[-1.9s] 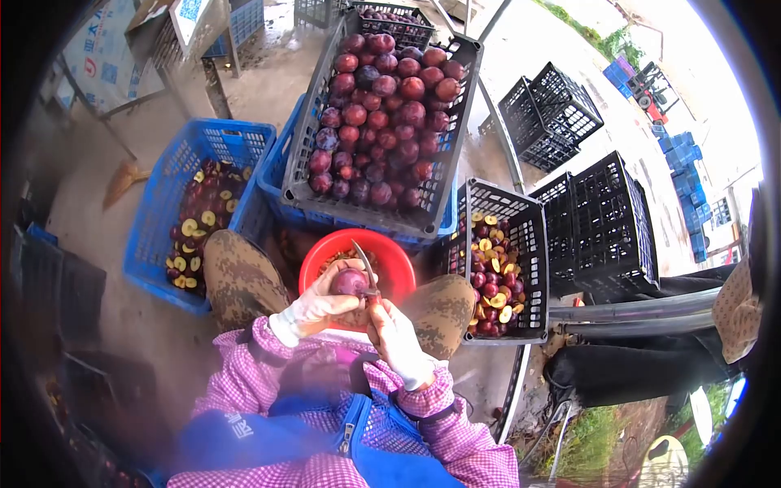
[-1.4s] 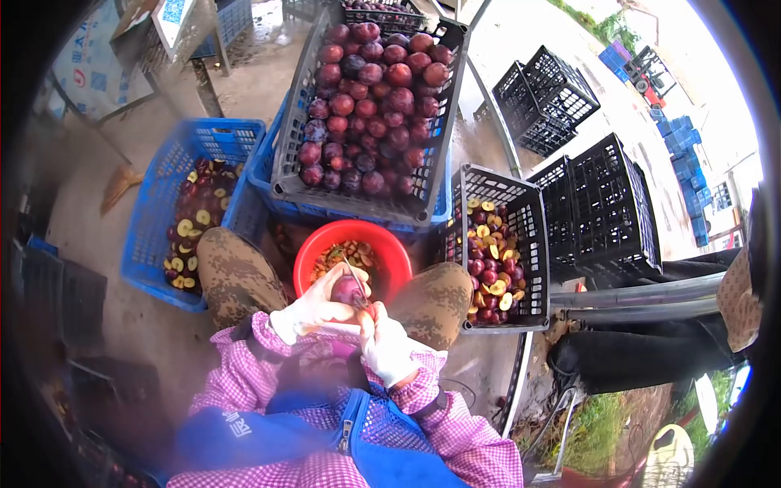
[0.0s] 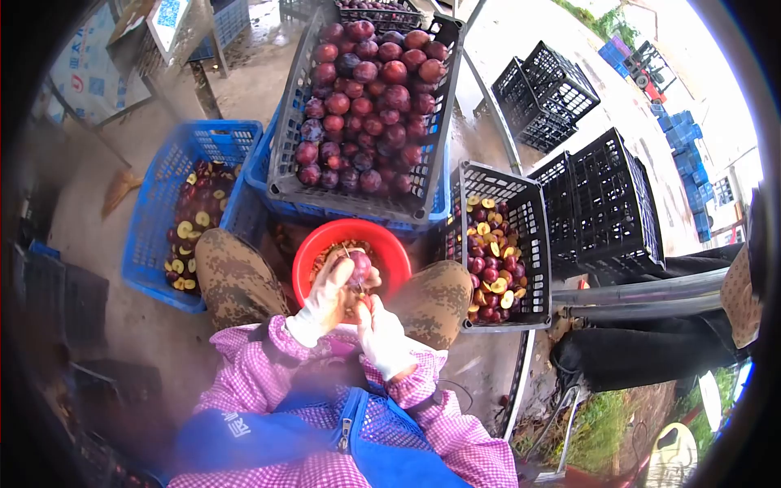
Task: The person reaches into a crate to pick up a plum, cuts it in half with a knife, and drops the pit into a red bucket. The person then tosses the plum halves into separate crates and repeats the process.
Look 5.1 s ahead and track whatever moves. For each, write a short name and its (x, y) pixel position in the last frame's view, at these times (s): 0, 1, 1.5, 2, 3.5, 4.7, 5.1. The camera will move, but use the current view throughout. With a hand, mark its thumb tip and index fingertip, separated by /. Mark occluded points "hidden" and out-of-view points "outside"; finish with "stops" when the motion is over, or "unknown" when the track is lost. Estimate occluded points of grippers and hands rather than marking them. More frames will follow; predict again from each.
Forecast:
red-handled knife: (362, 293) (355, 283) (360, 301) (353, 278) (514, 272) (376, 284) (378, 284)
purple-red plum: (356, 266) (344, 256) (319, 233) hidden hidden hidden hidden
left hand: (342, 254)/(360, 251) (349, 262)/(345, 238) (295, 240)/(319, 214) (348, 287)/(364, 291) (367, 178)/(374, 169) (357, 262)/(365, 258) (358, 270)/(363, 258)
right hand: (357, 298)/(363, 294) (351, 293)/(359, 287) (359, 305)/(368, 300) (362, 289)/(376, 289) (500, 270)/(491, 268) (376, 301)/(379, 303) (384, 301)/(375, 322)

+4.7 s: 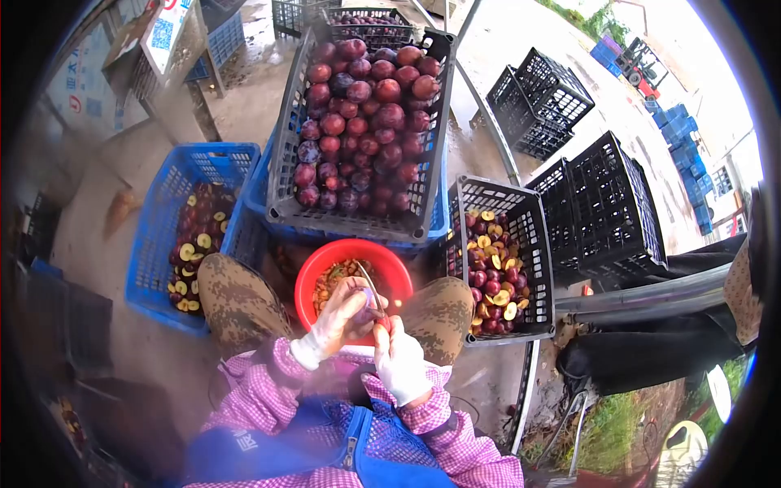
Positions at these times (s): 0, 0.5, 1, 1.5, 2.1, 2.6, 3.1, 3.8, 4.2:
red-handled knife: (377, 305) (379, 306) (378, 324) (375, 322) (368, 324) (359, 320) (355, 319) (387, 290) (356, 284)
dusty purple plum: (362, 305) (359, 307) (355, 294) (361, 301) (358, 301) (352, 290) (350, 290) (337, 263) hidden
left hand: (358, 285)/(366, 280) (358, 293)/(363, 281) (357, 308)/(348, 261) (365, 316)/(357, 274) (352, 288)/(371, 284) (356, 292)/(362, 264) (350, 282)/(356, 267) (313, 237)/(335, 246) (345, 291)/(363, 303)
right hand: (378, 322)/(381, 323) (385, 322)/(378, 343) (380, 336)/(390, 335) (374, 336)/(382, 336) (365, 332)/(374, 327) (359, 328)/(368, 323) (352, 328)/(360, 324) (382, 313)/(387, 304) (362, 295)/(377, 298)

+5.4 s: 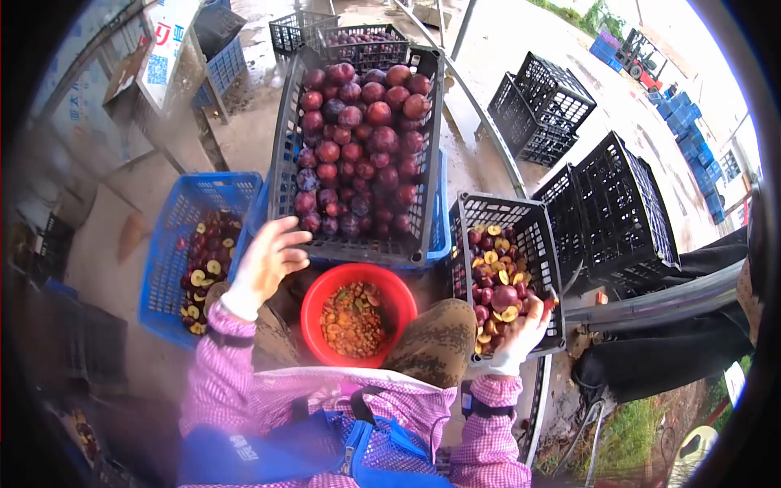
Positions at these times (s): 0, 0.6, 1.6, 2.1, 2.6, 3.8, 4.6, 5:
red-handled knife: (560, 293) (476, 291) (377, 300) (379, 313) (380, 322) (380, 337) (378, 345) (380, 353)
small red plum: hidden hidden (357, 305) (360, 320) (366, 328) hidden (355, 322) (363, 330)
left hand: (270, 219)/(293, 216) (322, 208)/(327, 196) (342, 282)/(360, 286) (346, 301)/(363, 303) (364, 316)/(373, 314) (363, 316)/(378, 324) (347, 324)/(353, 295) (356, 333)/(351, 298)
right hand: (532, 297)/(529, 290) (463, 303)/(450, 309) (380, 314)/(366, 327) (375, 333)/(366, 332) (374, 339)/(367, 336) (388, 349)/(384, 371) (381, 361)/(383, 363) (378, 361)/(382, 361)

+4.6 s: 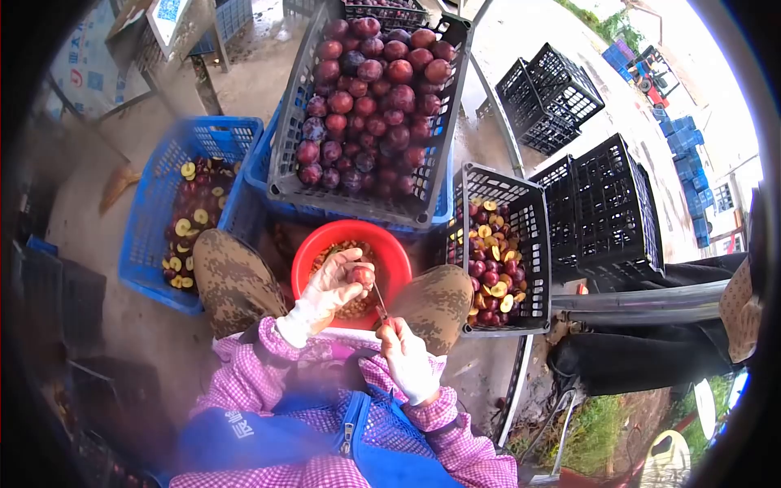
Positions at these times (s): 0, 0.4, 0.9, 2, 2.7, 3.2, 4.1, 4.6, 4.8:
red-handled knife: (381, 305) (381, 314) (372, 305) (397, 248) (426, 259) (397, 257) (429, 267) (434, 262) (422, 264)
small red plum: (361, 278) (369, 287) (365, 278) hidden (388, 289) (372, 300) (362, 271) (359, 274) (357, 276)
left hand: (354, 280)/(360, 250) (362, 290)/(357, 253) (355, 277)/(365, 267) (370, 285)/(372, 267) (363, 265)/(384, 272) (356, 291)/(361, 266) (347, 252)/(371, 257) (250, 213)/(280, 204) (307, 231)/(324, 225)
right hand: (384, 323)/(383, 325) (380, 322)/(381, 323) (366, 311)/(373, 309) (385, 265)/(388, 268) (418, 263)/(398, 274) (380, 278)/(376, 273) (403, 272)/(397, 278) (410, 271)/(402, 276) (399, 277)/(394, 281)

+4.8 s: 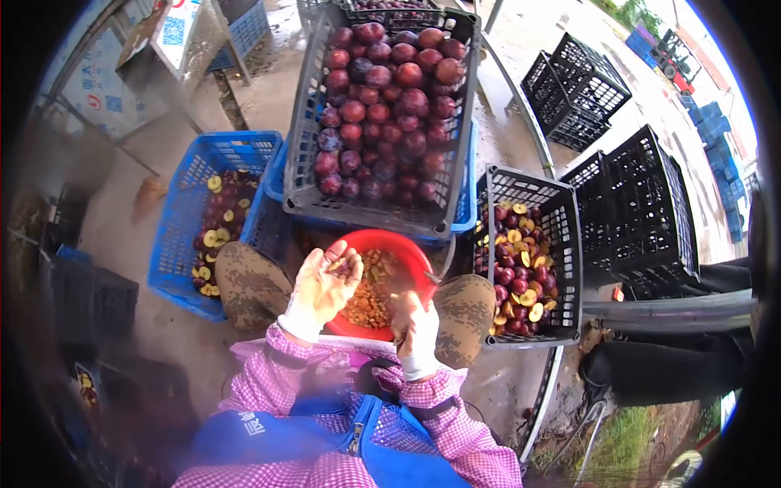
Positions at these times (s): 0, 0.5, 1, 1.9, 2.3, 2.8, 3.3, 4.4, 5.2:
red-handled knife: (436, 277) (435, 279) (474, 286) (472, 289) (456, 309) (471, 285) (422, 280) (421, 268) (384, 288)
small red plum: (369, 288) (366, 292) (381, 302) (380, 300) (381, 301) (378, 297) (348, 276) hidden hidden
large red plum: hidden hidden hidden hidden hidden hidden hidden (369, 177) (358, 298)
left hand: (319, 244)/(336, 238) (356, 259)/(371, 254) (369, 262)/(387, 268) (358, 257)/(385, 263) (357, 262)/(383, 264) (356, 257)/(382, 258) (316, 239)/(336, 229) (356, 151)/(372, 163) (359, 319)/(363, 264)
right hand: (411, 290)/(407, 294) (416, 287)/(413, 284) (448, 269)/(433, 293) (449, 273)/(434, 296) (427, 275)/(414, 301) (435, 271)/(429, 293) (386, 296)/(397, 298) (415, 277)/(403, 286) (384, 302)/(375, 313)

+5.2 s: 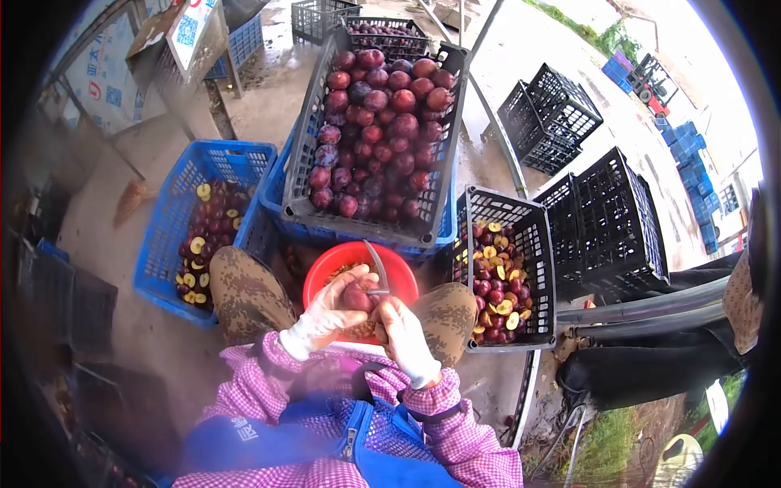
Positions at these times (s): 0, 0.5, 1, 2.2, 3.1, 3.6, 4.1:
red-handled knife: (383, 285) (367, 298) (372, 306) (365, 308) (364, 308) (361, 314) (363, 279)
large red plum: (359, 295) (351, 303) (355, 307) (359, 281) (356, 279) (344, 261) hidden
left hand: (361, 314)/(363, 265) (342, 320)/(361, 281) (349, 318)/(361, 291) (351, 279)/(364, 269) (364, 280)/(362, 255) (321, 239)/(349, 248) (364, 289)/(373, 290)
right hand: (384, 298)/(374, 309) (367, 314)/(372, 312) (374, 311)/(369, 334) (361, 316)/(360, 310) (358, 314)/(359, 311) (356, 317)/(365, 315) (370, 289)/(381, 289)

